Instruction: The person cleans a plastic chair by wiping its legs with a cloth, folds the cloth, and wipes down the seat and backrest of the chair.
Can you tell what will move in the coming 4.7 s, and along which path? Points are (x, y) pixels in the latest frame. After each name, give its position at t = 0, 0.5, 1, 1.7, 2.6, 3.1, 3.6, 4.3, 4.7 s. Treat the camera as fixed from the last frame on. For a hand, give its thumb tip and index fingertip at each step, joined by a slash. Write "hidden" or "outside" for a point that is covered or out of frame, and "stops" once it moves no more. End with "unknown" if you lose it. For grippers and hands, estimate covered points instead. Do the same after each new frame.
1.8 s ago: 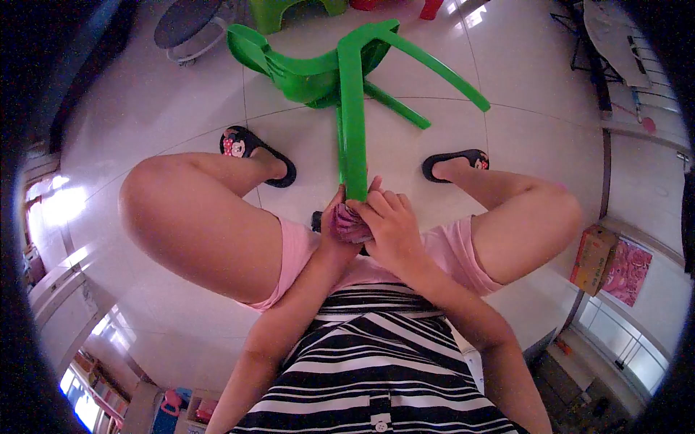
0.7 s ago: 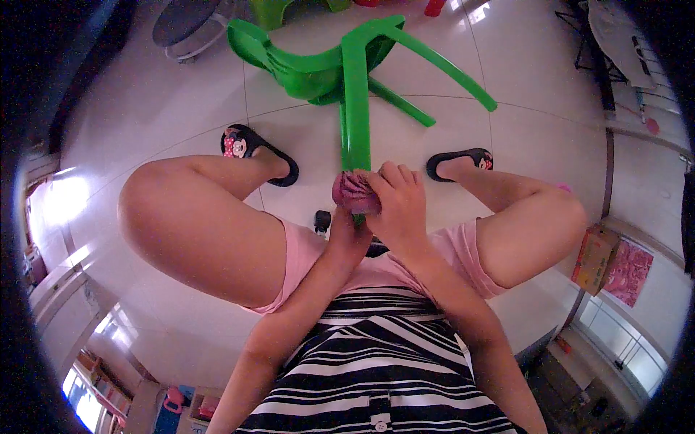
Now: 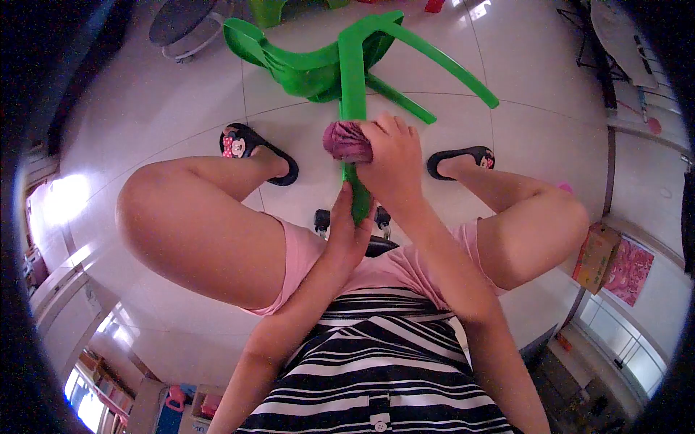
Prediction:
green plastic chair: (351, 60) (350, 57) (329, 75) (347, 57) (345, 61) (336, 46) stops
pink and grey cloth: (346, 142) (346, 92) (343, 55) (344, 26) (363, 34) (407, 39) (424, 20) (424, 41) (415, 63)
left hand: (342, 186)/(355, 179) (348, 184)/(361, 178) (348, 183)/(361, 179) (352, 183)/(360, 177) (351, 186)/(349, 176) (420, 55)/(374, 27) outside (393, 5)/(401, 20) (375, 18)/(376, 12)
right hand: (365, 150)/(360, 127) (362, 105)/(363, 85) (359, 62)/(360, 47) (359, 34)/(366, 23) (368, 45)/(371, 31) (414, 49)/(422, 29) (426, 25)/(428, 9) (452, 15)/(428, 19) (450, 34)/(413, 40)

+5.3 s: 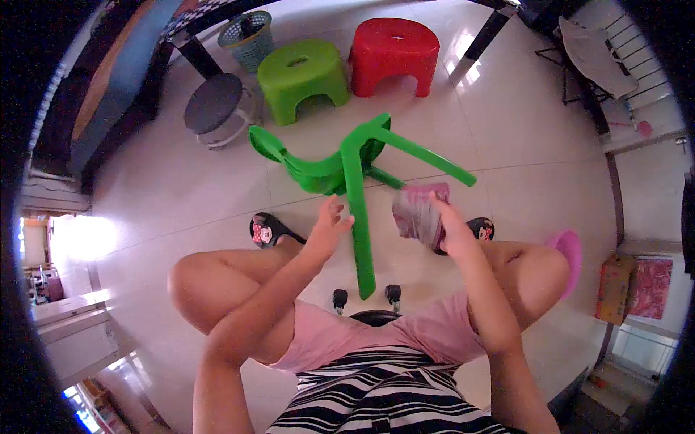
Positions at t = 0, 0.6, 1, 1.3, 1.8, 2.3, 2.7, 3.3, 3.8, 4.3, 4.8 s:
pink and grey cloth: (419, 214) (379, 260) (380, 256) (375, 253) (364, 259) (367, 259) (363, 265) (354, 258) (347, 255) (350, 255) (348, 248)
left hand: (349, 215)/(334, 197) (362, 230)/(361, 221) (359, 231)/(349, 216) (360, 232)/(351, 217) (359, 230)/(350, 216) (364, 231)/(343, 205) (369, 232)/(342, 202) (354, 231)/(343, 199) (346, 287)/(333, 277) (351, 287)/(360, 297) (345, 284)/(356, 295)
right hand: (431, 191)/(419, 195) (384, 231)/(361, 242) (396, 242)/(375, 244) (366, 260)/(372, 243) (373, 260)/(376, 244) (376, 259)/(374, 247) (370, 253)/(369, 243) (364, 242)/(339, 256) (352, 244)/(336, 259) (356, 243)/(339, 259) (353, 235)/(338, 257)

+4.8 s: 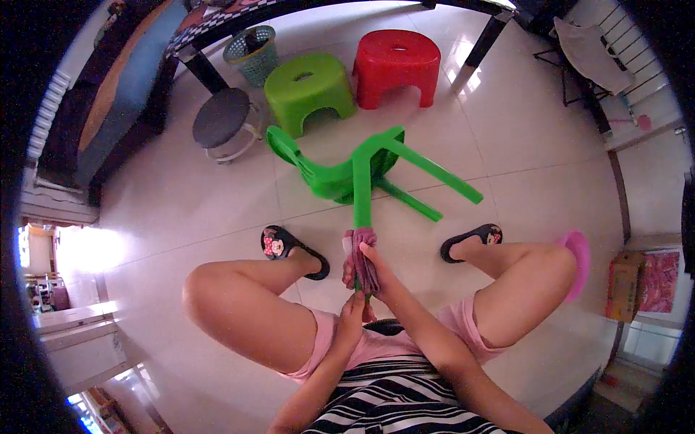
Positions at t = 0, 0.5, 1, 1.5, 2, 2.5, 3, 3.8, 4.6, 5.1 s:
green plastic chair: (362, 170) (360, 168) (359, 160) (360, 160) (363, 166) (361, 167) (361, 166) (362, 160) (360, 157) (360, 150)
pink and grey cloth: (361, 257) (359, 214) (360, 195) (360, 196) (358, 231) (354, 258) (356, 257) (359, 240) (358, 212) (361, 185)
left hand: (358, 292)/(368, 303) (357, 292)/(366, 307) (355, 290)/(368, 300) (357, 289)/(365, 300) (350, 288)/(361, 298) (347, 285)/(360, 296) (353, 287)/(362, 296) (353, 278)/(364, 290) stops
right hand: (365, 244)/(351, 266) (361, 197)/(348, 213) (361, 176)/(348, 193) (365, 183)/(350, 198) (363, 220)/(349, 235) (356, 251)/(343, 269) (355, 250)/(345, 265) (359, 227)/(347, 244) (358, 197)/(346, 209) (358, 168)/(348, 180)

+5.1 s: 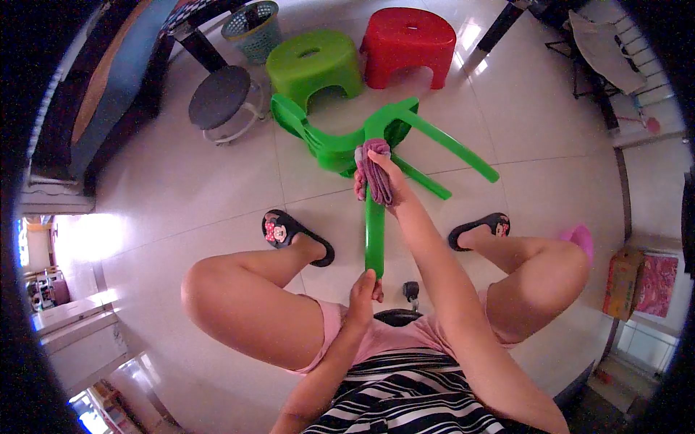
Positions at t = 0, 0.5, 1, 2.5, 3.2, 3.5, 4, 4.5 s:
pink and grey cloth: (375, 170) (374, 169) (373, 169) (373, 197) (370, 232) (365, 246) stops
left hand: (369, 271)/(379, 283) (369, 272)/(375, 275) (364, 282)/(373, 294) (362, 281)/(372, 293) (358, 280)/(369, 291) (354, 278)/(366, 288) (353, 276)/(367, 285) (351, 273)/(367, 282)
right hand: (373, 152)/(361, 165) (371, 155)/(361, 169) (371, 155)/(360, 167) (376, 185)/(363, 195) (374, 229)/(356, 235) (367, 243)/(349, 246) (362, 243)/(351, 250) (362, 241)/(347, 244)

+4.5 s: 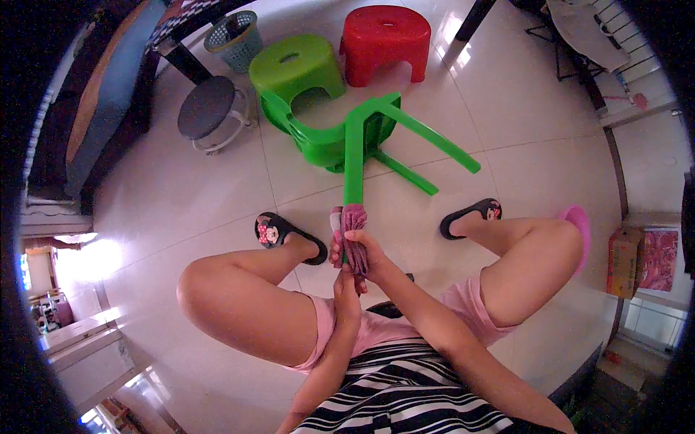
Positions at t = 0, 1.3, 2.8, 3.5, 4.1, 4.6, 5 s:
pink and grey cloth: (351, 235) (351, 211) (350, 187) (352, 158) (355, 160) (357, 164) (358, 185)
left hand: (342, 266)/(359, 274) (343, 263)/(356, 272) (339, 251)/(349, 269) (339, 253)/(351, 268) (339, 261)/(346, 251) (345, 262)/(354, 254) (347, 264)/(355, 254)
right hand: (349, 233)/(335, 237) (346, 205)/(336, 212) (346, 178)/(338, 186) (349, 148)/(339, 155) (353, 151)/(341, 154) (358, 157)/(345, 162) (358, 178)/(345, 183)

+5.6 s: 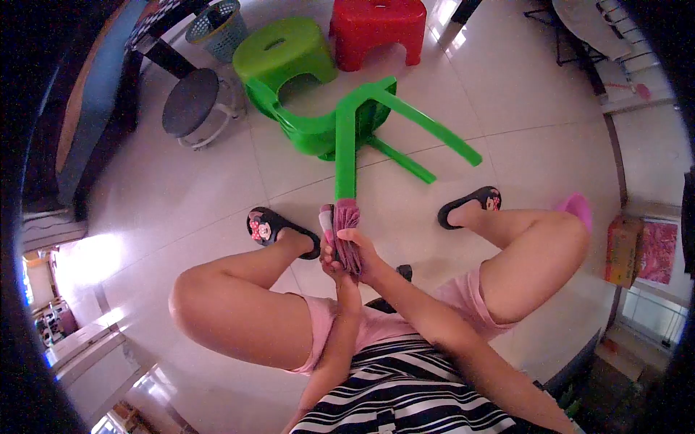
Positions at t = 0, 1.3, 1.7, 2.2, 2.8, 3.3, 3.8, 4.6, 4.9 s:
pink and grey cloth: (343, 232) (340, 229) (339, 210) (344, 164) (345, 144) (347, 180) (339, 221) (384, 217) (399, 212)
left hand: (331, 255)/(333, 249) (329, 259)/(342, 265) (329, 257)/(342, 265) (331, 256)/(342, 266) (341, 262)/(353, 270) (345, 258)/(358, 269) (333, 255)/(348, 258) (314, 252)/(332, 261) (311, 251)/(329, 259)
right hand: (342, 232)/(331, 243) (337, 224)/(326, 232) (337, 202)/(326, 213) (343, 152)/(330, 159) (343, 135)/(333, 144) (344, 174)/(333, 182) (334, 218)/(324, 228) (409, 197)/(369, 200) (444, 191)/(381, 181)

